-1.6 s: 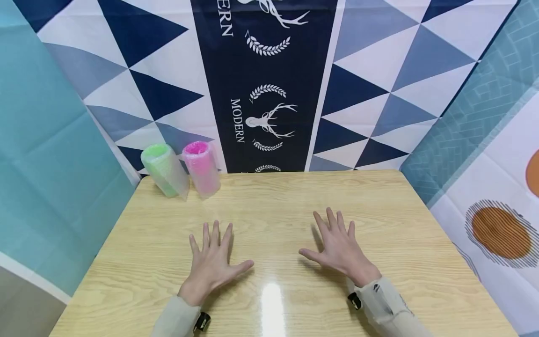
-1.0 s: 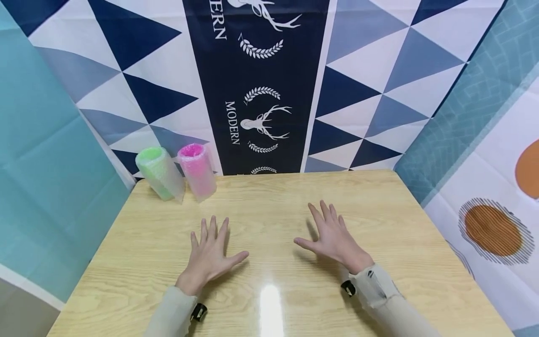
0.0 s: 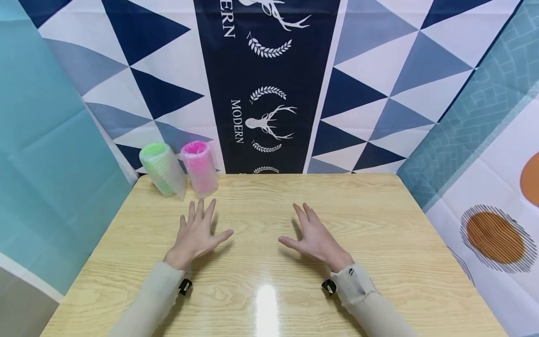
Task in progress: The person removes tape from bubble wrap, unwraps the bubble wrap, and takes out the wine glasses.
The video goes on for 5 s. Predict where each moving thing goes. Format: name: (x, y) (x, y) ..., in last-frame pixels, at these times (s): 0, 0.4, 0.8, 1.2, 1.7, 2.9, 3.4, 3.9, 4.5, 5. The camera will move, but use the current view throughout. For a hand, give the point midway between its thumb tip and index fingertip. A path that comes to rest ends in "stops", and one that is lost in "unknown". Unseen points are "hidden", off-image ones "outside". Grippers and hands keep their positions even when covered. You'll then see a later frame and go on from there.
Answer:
pink plastic wine glass: (200, 167) (200, 167) (200, 167) (200, 167) (200, 167) (210, 176) (229, 192) (240, 200) (255, 213) (268, 224)
clear bubble wrap sheet: (200, 169) (200, 169) (200, 169) (200, 169) (200, 169) (211, 179) (230, 195) (241, 204) (256, 216) (267, 227)
right hand: (296, 221) (288, 223) (280, 227) (274, 233) (269, 238) unknown

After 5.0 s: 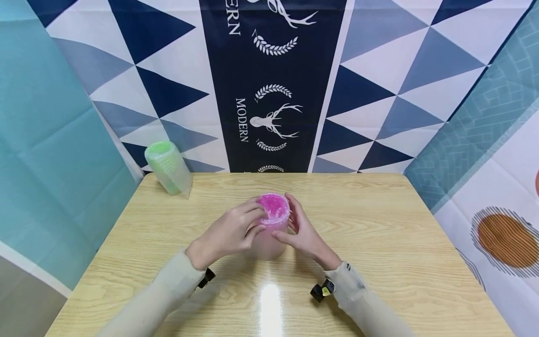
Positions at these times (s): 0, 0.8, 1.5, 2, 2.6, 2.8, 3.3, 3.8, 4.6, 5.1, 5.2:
pink plastic wine glass: (272, 224) (274, 227) (274, 227) (273, 227) (265, 229) (262, 232) (263, 233) (264, 233) stops
clear bubble wrap sheet: (271, 227) (274, 230) (274, 230) (273, 230) (265, 232) (262, 234) (263, 236) (264, 236) stops
right hand: (288, 212) (285, 218) (283, 220) (284, 225) (290, 235) (290, 238) (293, 231) (291, 216) (278, 217) stops

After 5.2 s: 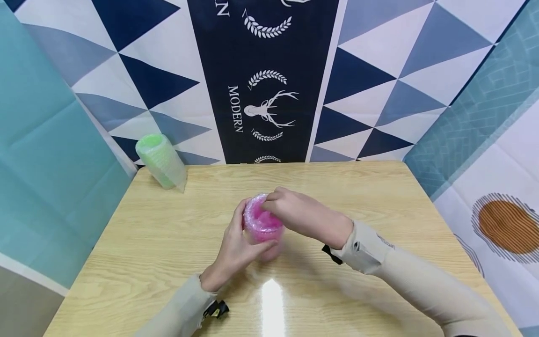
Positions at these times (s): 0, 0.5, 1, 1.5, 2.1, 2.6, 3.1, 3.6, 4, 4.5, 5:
pink plastic wine glass: (264, 226) (262, 226) (263, 226) (263, 227) (268, 229) (268, 230) (267, 229) (269, 230) (269, 234) (272, 244) (275, 242)
clear bubble wrap sheet: (264, 228) (262, 229) (263, 229) (263, 230) (269, 227) (270, 225) (269, 225) (270, 226) (269, 230) (270, 240) (272, 236)
left hand: (272, 219) (272, 219) (273, 220) (274, 220) (276, 223) (276, 224) (276, 223) (272, 221) (269, 226) (274, 235) (279, 237)
right hand: (277, 213) (275, 217) (276, 216) (278, 211) (291, 193) (298, 181) (276, 193) (276, 196) (273, 200) (276, 201) (287, 205)

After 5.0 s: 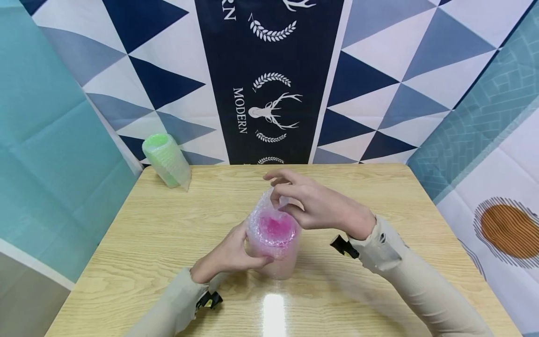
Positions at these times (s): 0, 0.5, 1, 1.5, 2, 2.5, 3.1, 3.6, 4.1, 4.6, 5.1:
pink plastic wine glass: (277, 242) (277, 241) (277, 239) (274, 233) (273, 232) (275, 232) (275, 230) (264, 219) (259, 214) stops
clear bubble wrap sheet: (275, 235) (275, 231) (275, 227) (271, 219) (269, 220) (270, 219) (270, 215) (263, 203) (255, 199) stops
left hand: (281, 236) (281, 237) (285, 233) (281, 226) (286, 228) (288, 227) (286, 223) (278, 214) (269, 211) (268, 212) (270, 217)
right hand: (289, 205) (300, 187) (297, 179) (284, 194) (274, 200) (271, 204) (282, 201) (290, 206) (281, 204) (272, 217) (276, 218)

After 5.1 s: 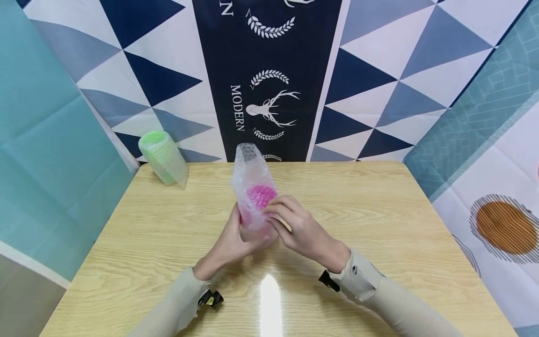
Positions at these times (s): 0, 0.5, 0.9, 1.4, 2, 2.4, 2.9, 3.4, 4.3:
pink plastic wine glass: (259, 212) (258, 215) (259, 219) (257, 225) (258, 224) (256, 222) (246, 222) stops
clear bubble wrap sheet: (255, 198) (255, 204) (257, 208) (270, 203) (275, 207) (276, 201) (279, 197) (280, 196) (284, 193)
left hand: (268, 215) (260, 213) (264, 217) (265, 223) (264, 225) (252, 219) (227, 208) (263, 222) (224, 199)
right hand: (274, 216) (283, 215) (293, 216) (318, 193) (327, 201) (325, 204) (328, 201) (328, 198) (334, 194)

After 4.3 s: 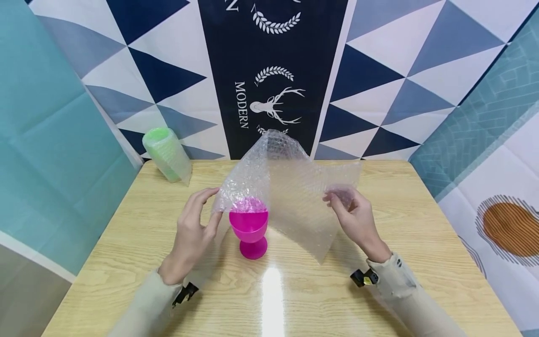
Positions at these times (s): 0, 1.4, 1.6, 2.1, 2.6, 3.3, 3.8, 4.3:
clear bubble wrap sheet: (288, 192) (284, 188) (284, 189) (297, 199) (303, 206) (303, 207) (302, 207) (307, 211)
left hand: (227, 197) (209, 183) (215, 192) (235, 215) (248, 231) (257, 237) (262, 239) (262, 239)
right hand: (338, 193) (342, 181) (344, 185) (350, 193) (361, 200) (378, 191) (339, 216) (342, 231)

